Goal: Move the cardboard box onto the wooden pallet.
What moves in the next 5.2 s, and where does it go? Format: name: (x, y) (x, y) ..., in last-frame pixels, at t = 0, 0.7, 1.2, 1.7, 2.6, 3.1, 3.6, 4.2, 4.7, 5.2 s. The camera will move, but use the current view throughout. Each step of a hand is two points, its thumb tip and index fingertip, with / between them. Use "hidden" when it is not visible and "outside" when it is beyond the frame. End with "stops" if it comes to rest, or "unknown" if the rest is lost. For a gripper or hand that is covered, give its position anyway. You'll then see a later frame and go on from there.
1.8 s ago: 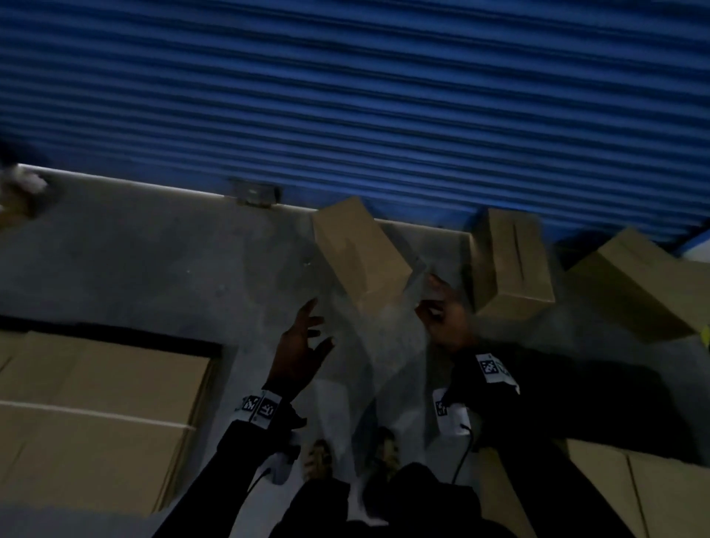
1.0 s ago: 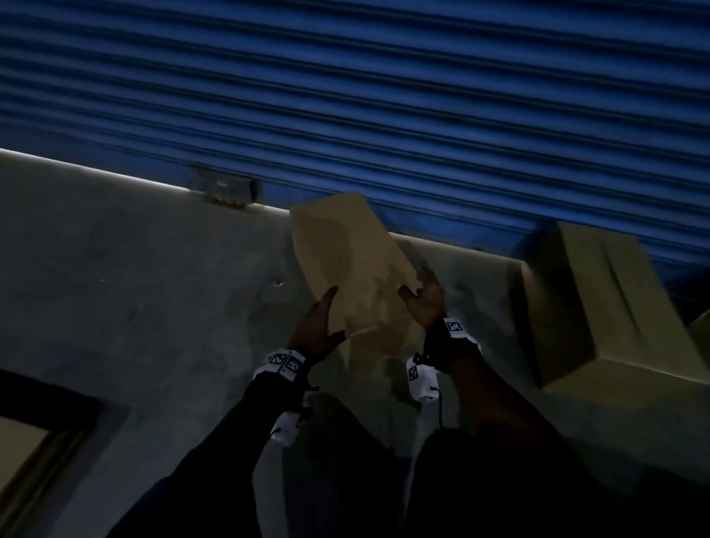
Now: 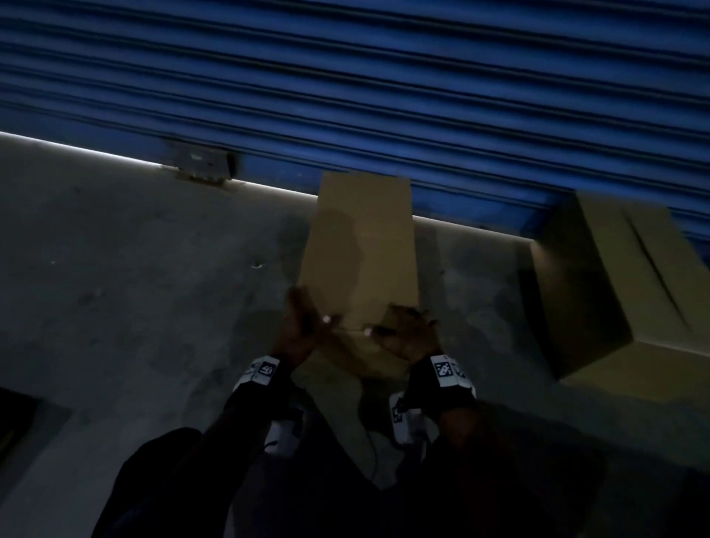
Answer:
taped brown cardboard box: (361, 266) (342, 283) (376, 284) (372, 341) (371, 353) (414, 288) hidden hidden hidden hidden
left hand: (329, 323)/(298, 293) (292, 323)/(252, 267) (342, 325)/(325, 301) (315, 390)/(299, 367) unknown
right hand: (366, 330)/(393, 306) (371, 363)/(394, 334) (395, 321)/(426, 291) (373, 426)/(416, 371) (389, 372)/(449, 330) (441, 359)/(540, 286) unknown

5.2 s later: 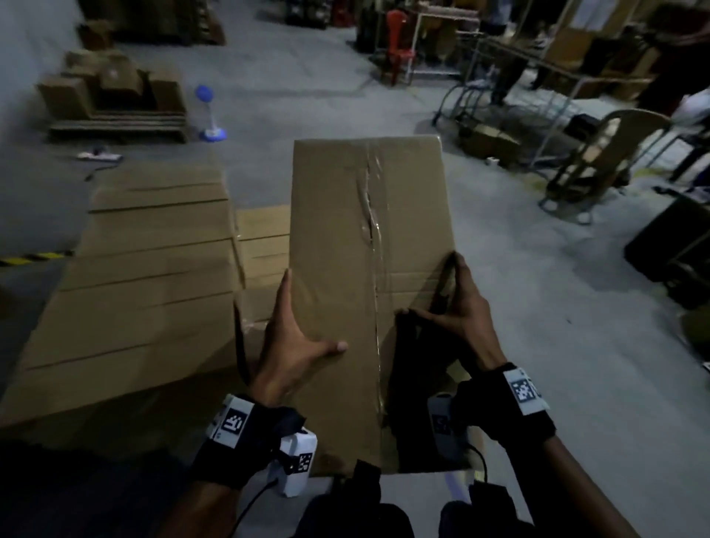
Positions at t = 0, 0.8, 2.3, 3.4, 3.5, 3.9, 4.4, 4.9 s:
taped brown cardboard box: (375, 300) (454, 176) (341, 176) (310, 250) stops
left hand: (348, 344)/(288, 269) (444, 196)/(399, 165) (368, 163)/(348, 176) unknown
right hand: (402, 311)/(455, 250) (471, 182)/(490, 151) (362, 148)/(335, 133) (319, 226)/(294, 221) (319, 228)/(293, 223) (344, 223)/(324, 224) (358, 226)/(334, 222) (360, 227)/(335, 223)

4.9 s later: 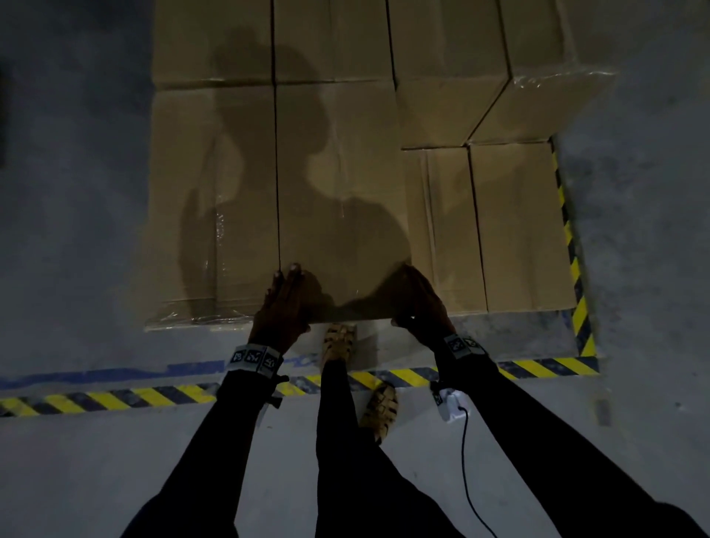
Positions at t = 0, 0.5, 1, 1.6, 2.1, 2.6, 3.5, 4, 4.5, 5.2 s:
left hand: (306, 325)/(299, 272) (324, 352)/(306, 306) (235, 476)/(184, 392) outside outside outside outside outside outside outside
right hand: (395, 323)/(408, 267) (410, 334)/(434, 286) (327, 446)/(378, 346) outside outside outside outside outside outside outside

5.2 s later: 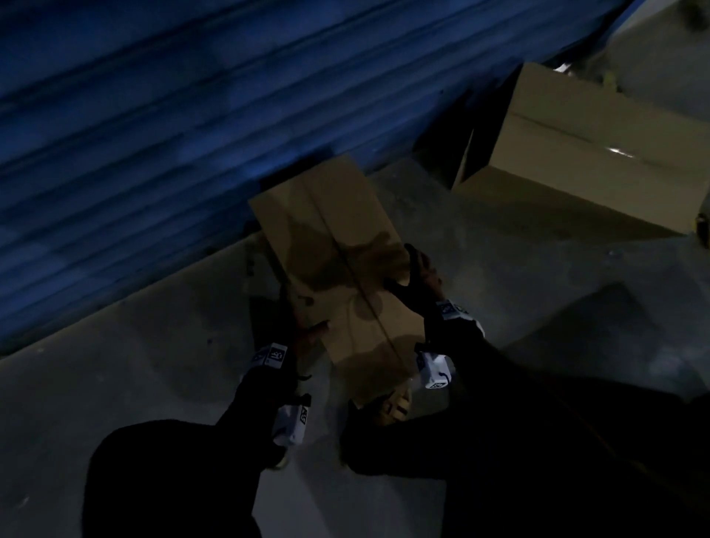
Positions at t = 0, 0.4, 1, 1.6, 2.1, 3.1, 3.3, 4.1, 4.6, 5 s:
taped brown cardboard box: (346, 272) (372, 273) (439, 276) hidden hidden hidden hidden hidden hidden hidden

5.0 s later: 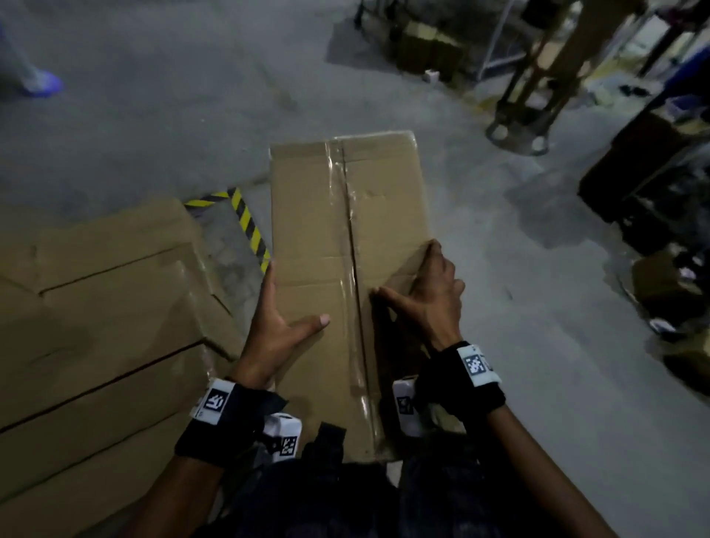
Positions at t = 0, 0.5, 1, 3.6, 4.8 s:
taped brown cardboard box: (357, 294) (298, 220) (224, 182) (105, 298) (96, 290)
left hand: (330, 313)/(273, 258) (290, 203)/(227, 192) (212, 146)/(148, 149) (172, 250)/(114, 257) (159, 231)/(136, 245)
right hand: (373, 287)/(436, 238) (310, 177)/(334, 132) (217, 107)/(218, 72) (158, 210)/(130, 215) (144, 188)/(103, 188)

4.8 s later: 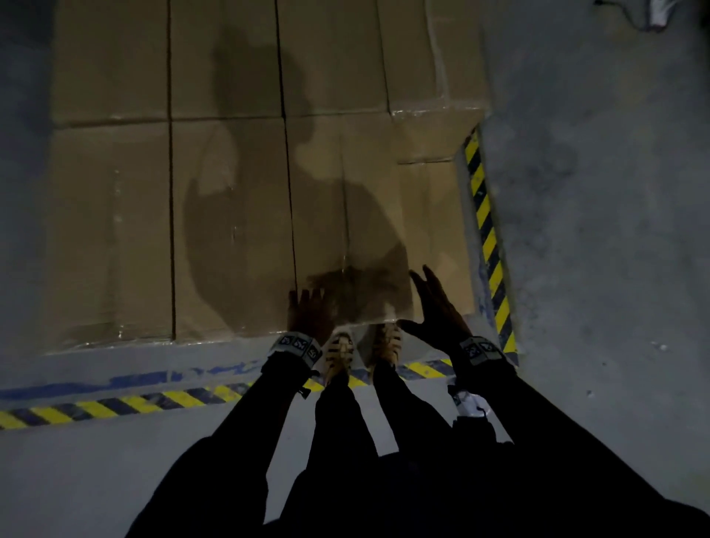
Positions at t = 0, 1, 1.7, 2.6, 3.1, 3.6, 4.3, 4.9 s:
taped brown cardboard box: (346, 219) (314, 218) (314, 218) hidden hidden hidden hidden hidden
left hand: (334, 322)/(328, 290) outside outside outside outside outside outside outside
right hand: (396, 321)/(409, 270) outside outside outside outside outside outside outside

